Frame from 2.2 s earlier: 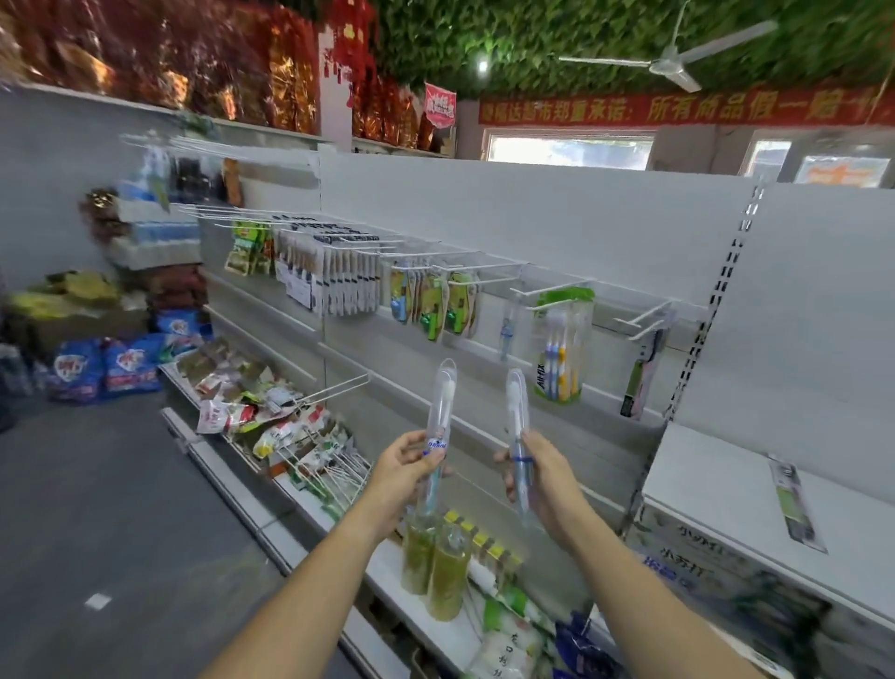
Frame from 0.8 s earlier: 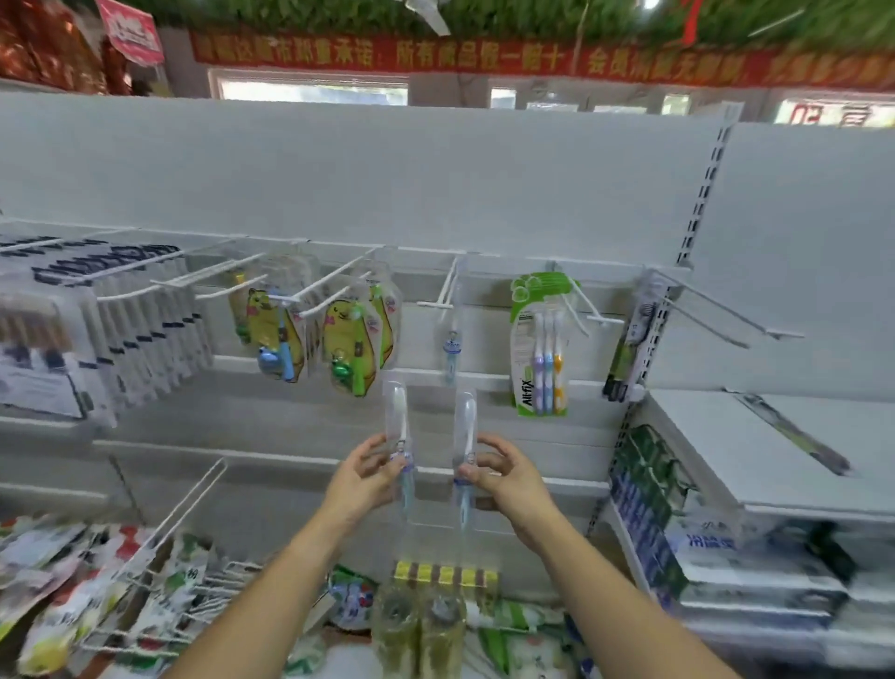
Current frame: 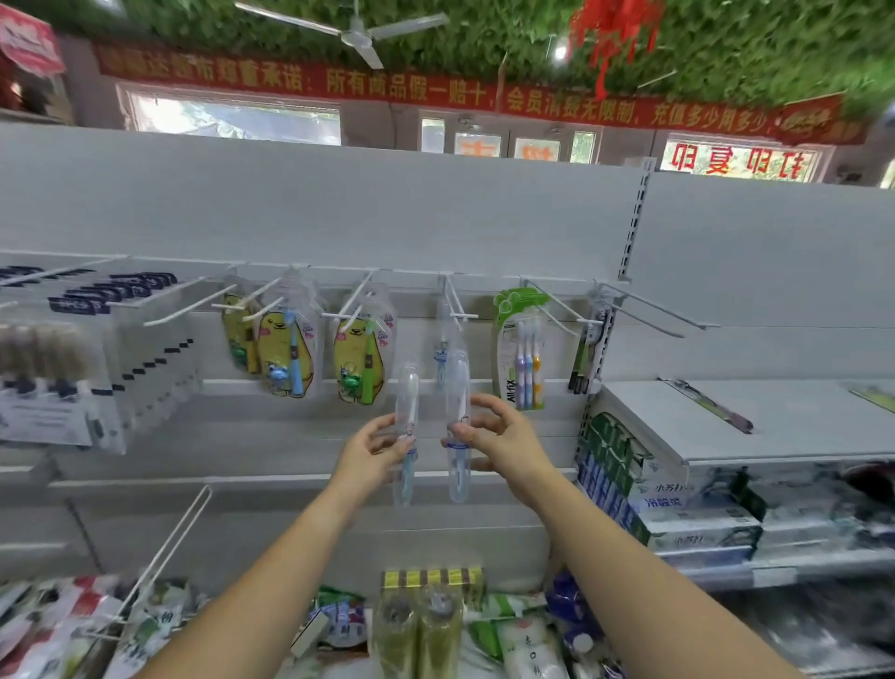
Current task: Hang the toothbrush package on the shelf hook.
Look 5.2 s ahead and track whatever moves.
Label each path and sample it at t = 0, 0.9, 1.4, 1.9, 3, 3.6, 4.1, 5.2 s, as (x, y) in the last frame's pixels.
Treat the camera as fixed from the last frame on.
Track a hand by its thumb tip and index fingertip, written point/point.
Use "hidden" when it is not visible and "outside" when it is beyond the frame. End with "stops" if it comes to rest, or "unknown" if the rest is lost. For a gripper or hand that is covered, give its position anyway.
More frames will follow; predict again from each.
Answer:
toothbrush in clear tube: (459, 427) (463, 412) (454, 389) (449, 372) (440, 345) stops
toothbrush in clear tube: (406, 435) (402, 437) (396, 436) (389, 433) (408, 428) (455, 428) (462, 420) (459, 409)
left hand: (412, 439)/(405, 416) (410, 441)/(402, 417) (401, 442)/(394, 418) (393, 441)/(385, 419) (412, 435)/(404, 411) (459, 442)/(450, 415) (460, 463)/(444, 429) (462, 454)/(449, 429)
right hand: (453, 430)/(460, 402) (454, 404)/(459, 384) (450, 393)/(456, 378) (449, 375)/(458, 365) (456, 365)/(466, 356) (451, 444)/(452, 426) (461, 425)/(460, 412) (460, 396)/(460, 376)

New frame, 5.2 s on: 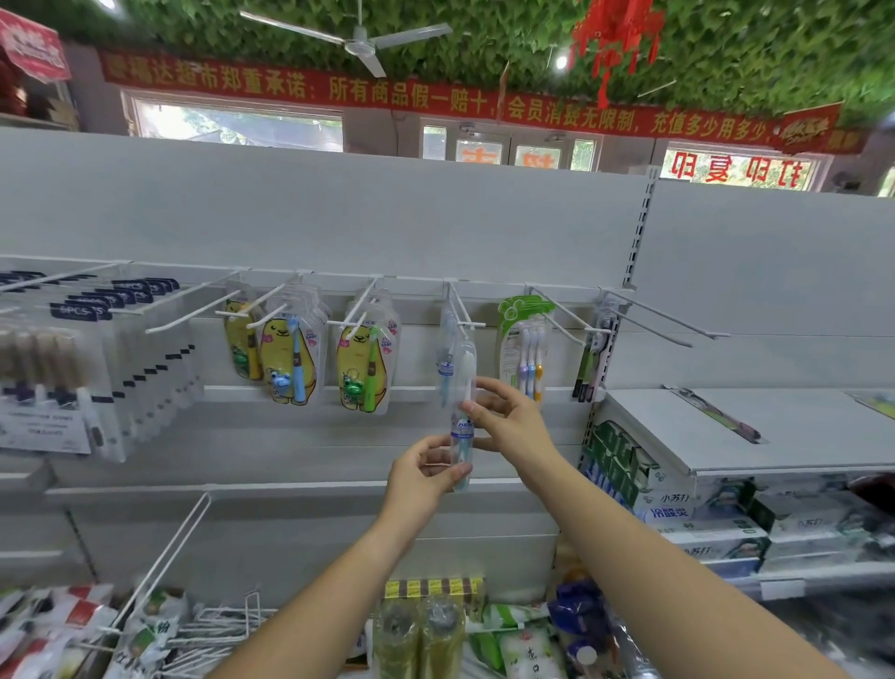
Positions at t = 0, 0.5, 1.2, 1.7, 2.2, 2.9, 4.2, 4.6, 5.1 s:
toothbrush in clear tube: (464, 417) (458, 394) (450, 369) stops
slim pink and black toothbrush pack: (715, 414) (715, 414) (715, 414) (715, 414) (715, 414) (715, 414) (812, 411) outside outside
yellow bear pack with blue toothbrush: (878, 406) (878, 406) (878, 406) (878, 406) (878, 406) (878, 406) (878, 406) (878, 406) outside
left hand: (467, 463)/(455, 438) (460, 431)/(450, 417) (452, 402)/(447, 396) (463, 425)/(445, 429) (650, 495)/(602, 500) (854, 459)/(796, 447) (750, 399)/(715, 383) (855, 412)/(798, 408) outside
right hand: (466, 404)/(466, 383) (459, 380)/(462, 370) (451, 361)/(456, 350) (464, 424)/(480, 421) (705, 518)/(732, 503) outside (828, 431)/(831, 418) outside outside

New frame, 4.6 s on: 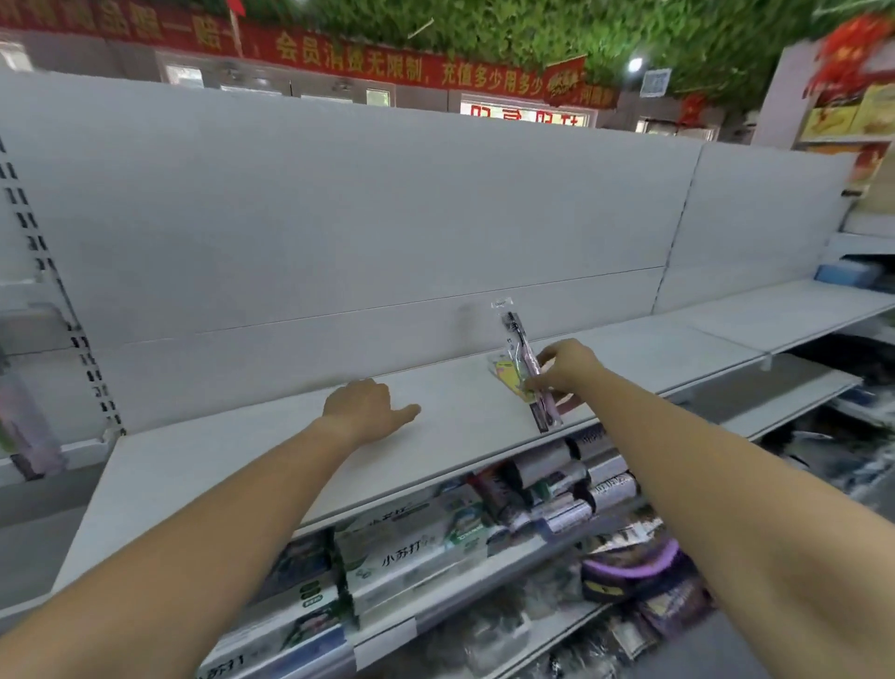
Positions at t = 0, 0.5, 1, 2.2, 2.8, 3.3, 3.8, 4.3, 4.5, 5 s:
slim pink and black toothbrush pack: (527, 367) (632, 347) (571, 339) outside outside outside outside outside outside outside
yellow bear pack with blue toothbrush: (508, 375) (528, 371) (473, 384) hidden hidden outside outside outside outside hidden
left hand: (417, 406)/(379, 407) (570, 377)/(514, 379) (495, 399)/(469, 392) unknown
right hand: (526, 391)/(537, 369) (633, 366)/(640, 351) (575, 353)/(577, 340) outside outside outside outside outside outside outside

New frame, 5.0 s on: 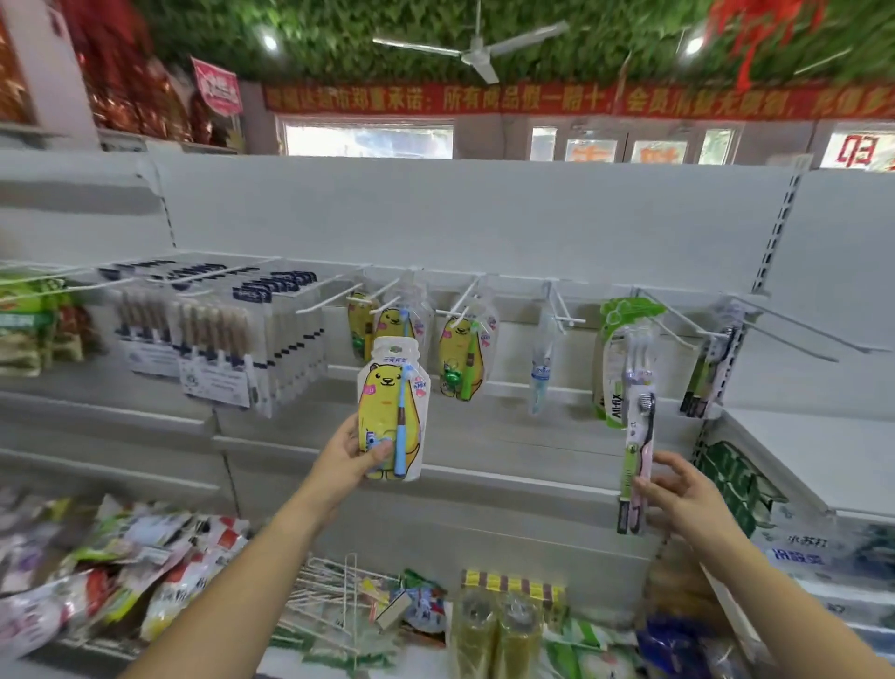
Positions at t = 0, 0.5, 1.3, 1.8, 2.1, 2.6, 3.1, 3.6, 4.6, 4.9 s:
slim pink and black toothbrush pack: (636, 452) (656, 432) (656, 433) (652, 434) (667, 432) (700, 437) (787, 452) (830, 456) (733, 378) (722, 368)
yellow bear pack with blue toothbrush: (393, 412) (367, 377) (370, 373) (366, 374) (385, 365) (391, 355) (393, 355) (400, 355) (399, 343) (409, 340)
left hand: (400, 447)/(387, 414) (372, 410)/(367, 383) (372, 401)/(370, 379) (365, 395)/(342, 355) (383, 384)/(368, 351) (388, 375)/(374, 341) (387, 374)/(376, 339) (392, 373)/(380, 344) (391, 370)/(368, 346) (401, 368)/(378, 339)
right hand: (632, 486)/(634, 466) (648, 457)/(652, 441) (644, 457)/(653, 444) (666, 479)/(655, 446) (663, 457)/(666, 438) (696, 471)/(697, 449) (782, 486)/(779, 468) (824, 484)/(821, 465) (735, 394)/(736, 384) (722, 387)/(728, 378)

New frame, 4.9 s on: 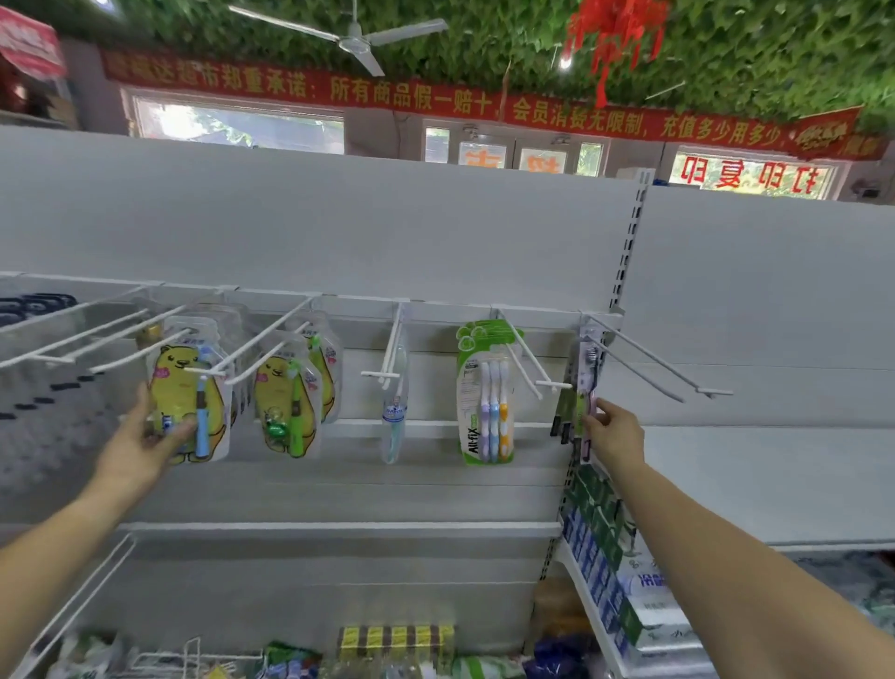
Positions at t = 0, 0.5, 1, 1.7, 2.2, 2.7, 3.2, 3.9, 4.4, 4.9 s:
left hand: (199, 425)/(167, 385) (174, 451)/(141, 435) (303, 501)/(271, 461) (473, 516)/(438, 467) (797, 613)/(696, 520) outside outside outside outside outside
right hand: (586, 413)/(593, 401) (580, 431)/(598, 433) (526, 495)/(554, 455) (610, 547)/(646, 512) outside outside outside outside outside outside

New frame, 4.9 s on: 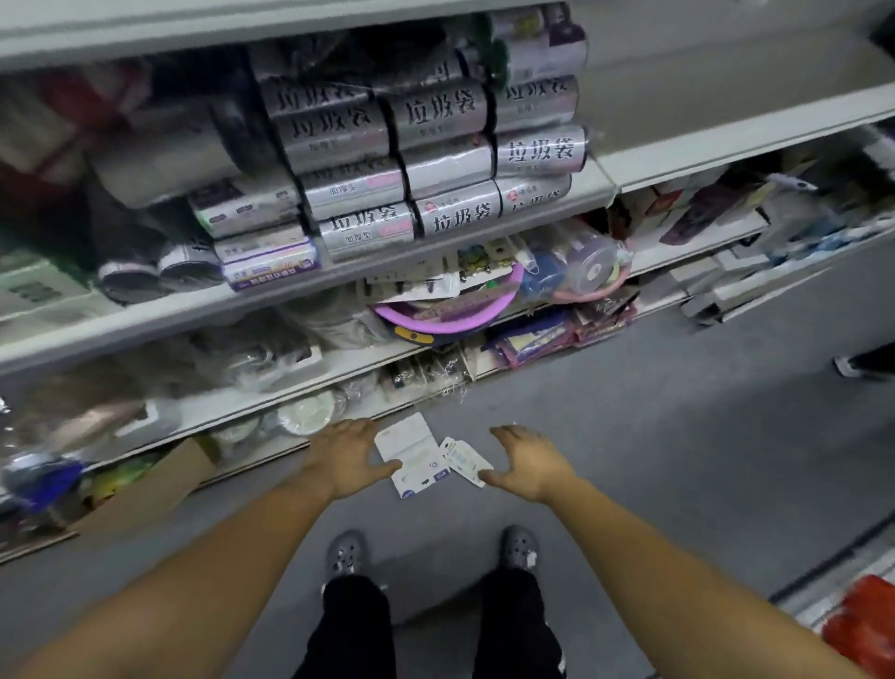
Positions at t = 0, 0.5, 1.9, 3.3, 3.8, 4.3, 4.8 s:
white six-piece toothbrush pack: (413, 455) (413, 455) (413, 455) (407, 454) (373, 473) (302, 538) outside
yellow bear pack with orange toothbrush: (466, 461) (466, 461) (466, 461) (488, 431) (470, 401) (404, 416) (153, 478)
left hand: (405, 461)/(377, 419) (448, 528)/(405, 497) (387, 495)/(398, 463) (389, 456)/(388, 449) (342, 473)/(335, 473) (283, 568)/(263, 558) outside
right hand: (478, 470)/(495, 424) (510, 486)/(496, 442) (463, 487)/(468, 453) (492, 450)/(489, 434) (479, 423)/(470, 399) (422, 441)/(405, 417) (185, 509)/(153, 461)

